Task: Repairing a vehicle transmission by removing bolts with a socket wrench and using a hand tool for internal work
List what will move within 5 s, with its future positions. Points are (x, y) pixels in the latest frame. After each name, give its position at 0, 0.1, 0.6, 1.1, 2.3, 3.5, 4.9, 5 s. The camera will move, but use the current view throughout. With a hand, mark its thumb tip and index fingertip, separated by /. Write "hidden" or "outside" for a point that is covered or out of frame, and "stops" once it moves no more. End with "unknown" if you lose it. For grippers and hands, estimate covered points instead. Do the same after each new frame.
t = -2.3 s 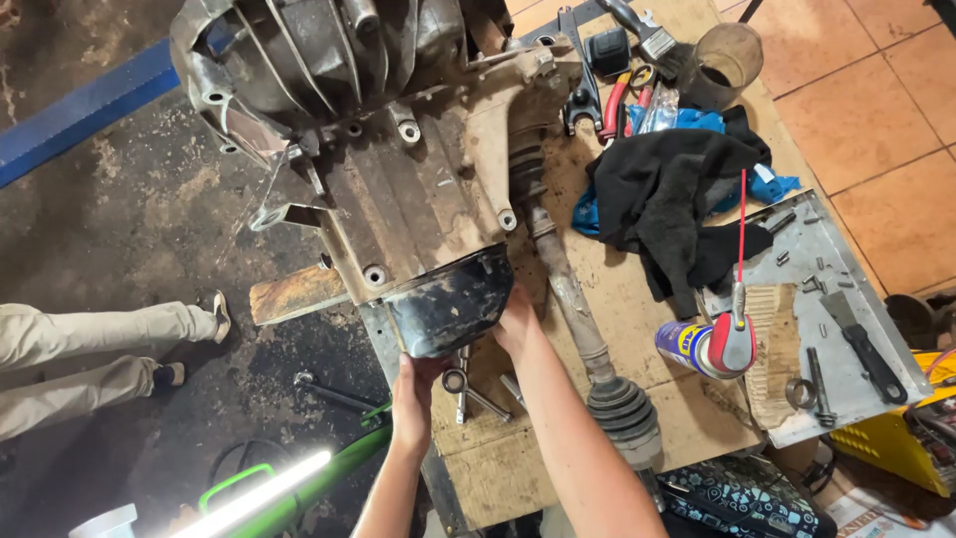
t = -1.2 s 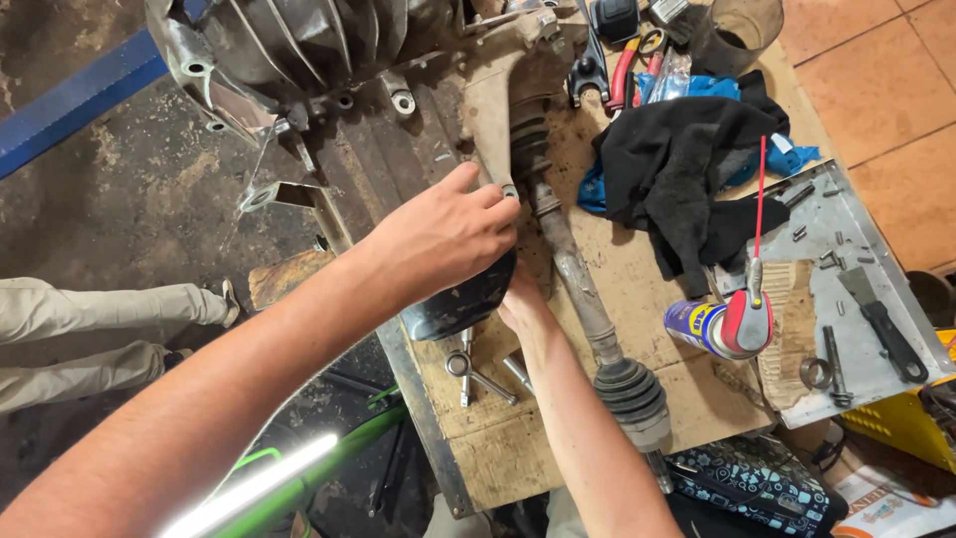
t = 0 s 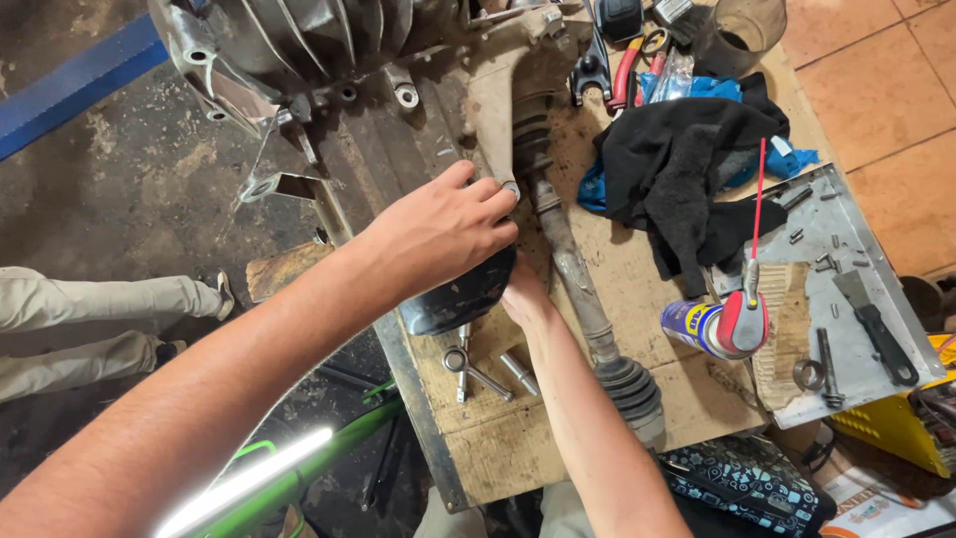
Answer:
chrome deep socket: (518, 374) (518, 374) (518, 374) (518, 374) (518, 374) (531, 295) hidden hidden
left hand: (503, 234)/(490, 232) (503, 236)/(489, 234) (505, 239)/(494, 234) (505, 235)/(494, 232) (505, 232)/(492, 229) (435, 373)/(426, 349) (458, 402)/(446, 373) (457, 402)/(446, 375)
right hand: (480, 261)/(477, 263) (480, 259)/(477, 262) (480, 257)/(477, 262) (480, 261)/(477, 266) (490, 253)/(487, 263) (507, 271)/(498, 282) (479, 278)/(487, 284) (475, 272)/(474, 264)

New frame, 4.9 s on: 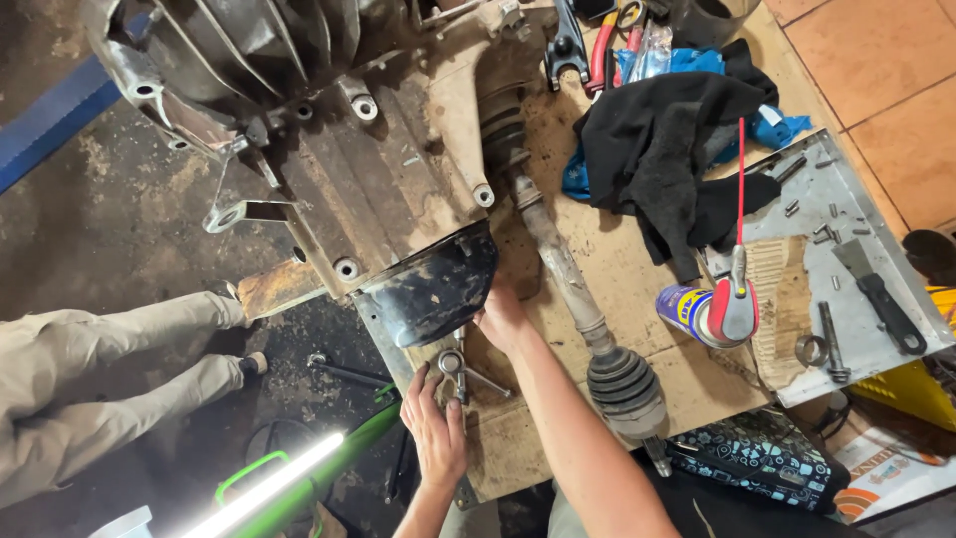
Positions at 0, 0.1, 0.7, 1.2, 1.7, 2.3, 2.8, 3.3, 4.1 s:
left hand: (453, 403)/(440, 373) (452, 402)/(440, 375) (470, 381)/(469, 361) (489, 307)/(486, 300) (491, 286)/(492, 284) (491, 289)/(484, 288) (490, 297)/(482, 291) (487, 290)/(482, 289) (493, 283)/(492, 296)
right hand: (464, 277)/(473, 282) (459, 272)/(458, 263) (455, 270)/(457, 255) (460, 273)/(475, 263) (479, 267)/(474, 263) (474, 269)/(467, 266) (476, 273)/(470, 267) (471, 260)/(461, 263) (474, 262)/(475, 263)

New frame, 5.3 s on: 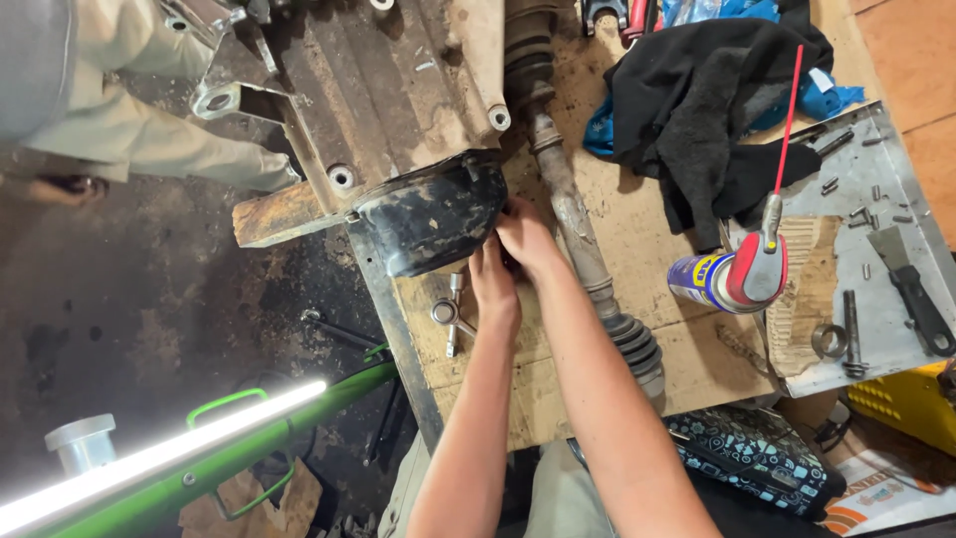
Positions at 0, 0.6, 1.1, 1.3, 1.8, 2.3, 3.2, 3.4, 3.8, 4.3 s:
chrome ratchet wrench: (456, 320) (456, 320) (456, 320) (456, 320) (489, 312) (522, 333) (494, 528) outside (514, 527) (510, 456)
chrome socket extension bar: (454, 315) (454, 315) (454, 315) (454, 315) (454, 315) (460, 380) (413, 494) (415, 507) (412, 503) (409, 447)
chrome deep socket: hidden hidden (491, 257) (461, 303) (410, 340) (450, 367) (389, 390) (381, 386) (381, 389) (351, 359)
left hand: (489, 235)/(494, 228) (485, 237)/(481, 233) (482, 264)/(497, 254) (462, 322)/(477, 321) (436, 352)/(424, 349) (462, 390)/(453, 372) (354, 369)/(383, 372) (363, 369)/(391, 371) (369, 373)/(397, 381) (333, 342)/(361, 347)
right hand: (476, 213)/(475, 221) (477, 214)/(474, 210) (491, 252)/(490, 250) (488, 318)/(496, 294) (470, 324)/(486, 316) (479, 333)/(492, 299) (466, 477)/(477, 515) (462, 482)/(471, 521) (475, 476)/(485, 509) (488, 469)/(523, 419)

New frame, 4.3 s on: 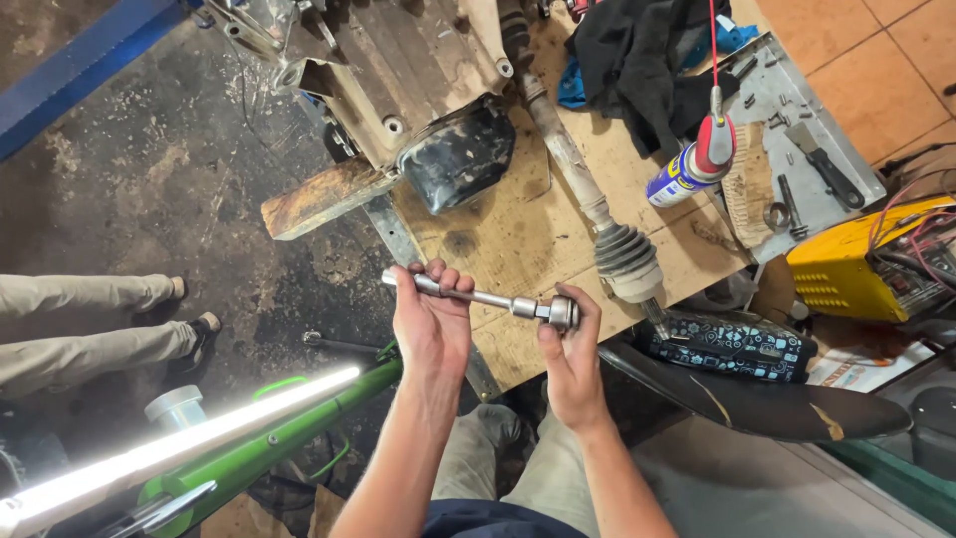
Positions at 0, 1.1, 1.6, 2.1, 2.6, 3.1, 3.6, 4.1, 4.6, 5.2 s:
chrome ratchet wrench: (563, 315) (549, 366) (578, 358) (646, 296) (561, 305) (522, 259) (524, 255) (518, 255) (518, 255) (508, 257)
chrome socket extension bar: (493, 299) (507, 300) (535, 294) (577, 280) (553, 252) (518, 213) (519, 212) (513, 209) (507, 218) (512, 217)
chrome deep socket: (411, 281) (436, 262) (459, 260) (512, 241) (520, 203) (491, 178) (492, 177) (488, 181) stops
left hand: (392, 270)/(418, 267) (454, 259)/(465, 261) (482, 256)/(493, 259) (530, 236)/(543, 248) (539, 214)/(536, 208) (500, 184)/(508, 171) (499, 182)/(508, 171) (498, 201)/(505, 189) (492, 211)/(499, 210) (495, 204)/(502, 205)
right hand: (549, 326)/(566, 287) (542, 357)/(537, 321) (601, 336)/(604, 333) (628, 353)/(653, 319) (557, 294)/(561, 287) (516, 244)/(519, 235) (516, 241)/(522, 231) (519, 225)/(518, 233) (526, 241)/(505, 248) (504, 270)/(510, 230)

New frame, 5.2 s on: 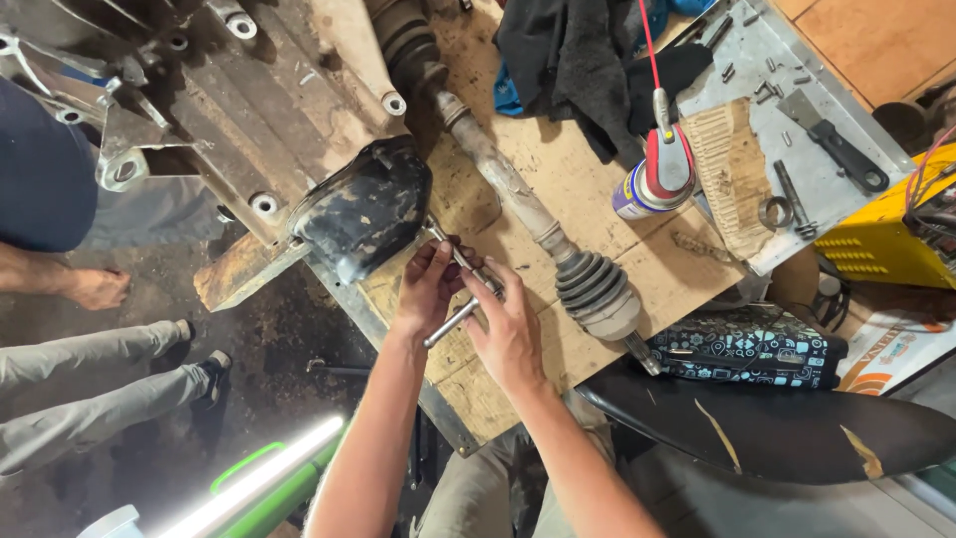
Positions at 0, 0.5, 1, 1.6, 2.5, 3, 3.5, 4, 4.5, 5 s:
chrome ratchet wrench: (459, 315) (501, 284) (512, 276) (512, 280) (477, 310) (470, 310) (468, 310) (512, 281) (500, 292) (463, 315)
left hand: (446, 245)/(456, 241) (445, 244)/(453, 237) (447, 243)/(458, 237) (445, 242)/(457, 234) (393, 219)/(412, 203) (391, 221)/(394, 217) stops
right hand: (466, 318)/(462, 277) (477, 291)/(473, 305) (494, 274)/(481, 295) (499, 264)/(475, 289) (471, 276)/(480, 268) (460, 283)/(458, 255) (460, 293)/(461, 256) (493, 255)/(474, 261) (482, 268)/(472, 282) (467, 283)/(466, 259)

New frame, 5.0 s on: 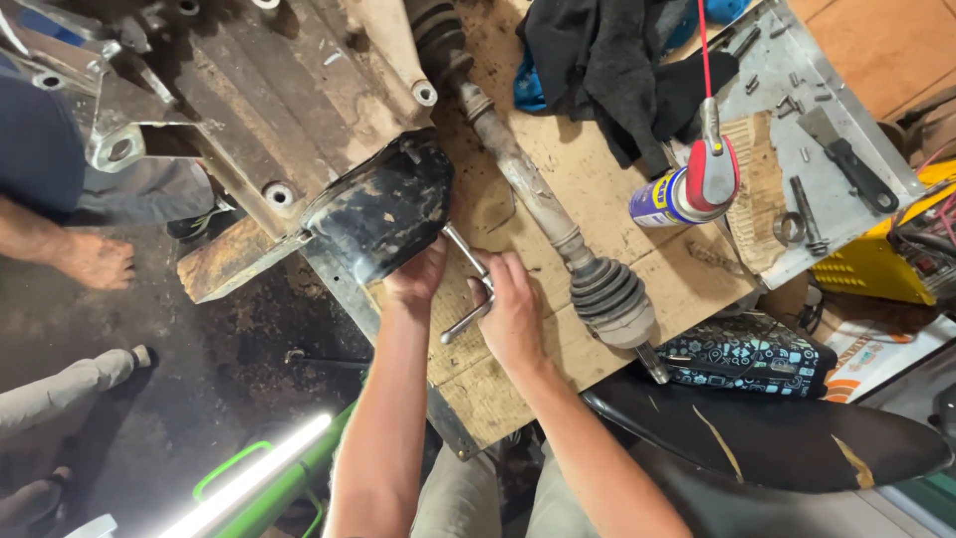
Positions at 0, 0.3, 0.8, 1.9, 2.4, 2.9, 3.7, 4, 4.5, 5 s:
chrome ratchet wrench: (469, 317) (485, 302) (503, 295) (488, 306) (475, 317) (501, 346) (523, 334) (517, 326) (485, 335) (501, 342)
chrome socket extension bar: (469, 256) (464, 263) (464, 271) (477, 263) (476, 263) (500, 286) (483, 272) (479, 260) (474, 258) (483, 260)
chrome deep socket: (448, 230) (446, 235) (446, 238) (451, 231) (450, 231) (461, 238) (425, 181) (420, 173) (414, 167) (422, 172)
left hand: (392, 221)/(398, 216) (467, 263)/(476, 242) (458, 250)/(474, 248) (468, 238)/(481, 244) (473, 240)/(484, 245) (486, 268)/(502, 265) (463, 250)/(494, 240) (456, 244)/(486, 224) (455, 246)/(478, 232) (475, 251)/(487, 244)
right hand: (474, 283)/(475, 259) (456, 281)/(477, 254) (477, 297)/(481, 282) (474, 301)/(498, 279) (497, 283)/(475, 298) (542, 313)/(520, 319) (496, 338)/(515, 301) (484, 322)/(514, 278) (484, 328)/(517, 276) (501, 366)/(515, 287)

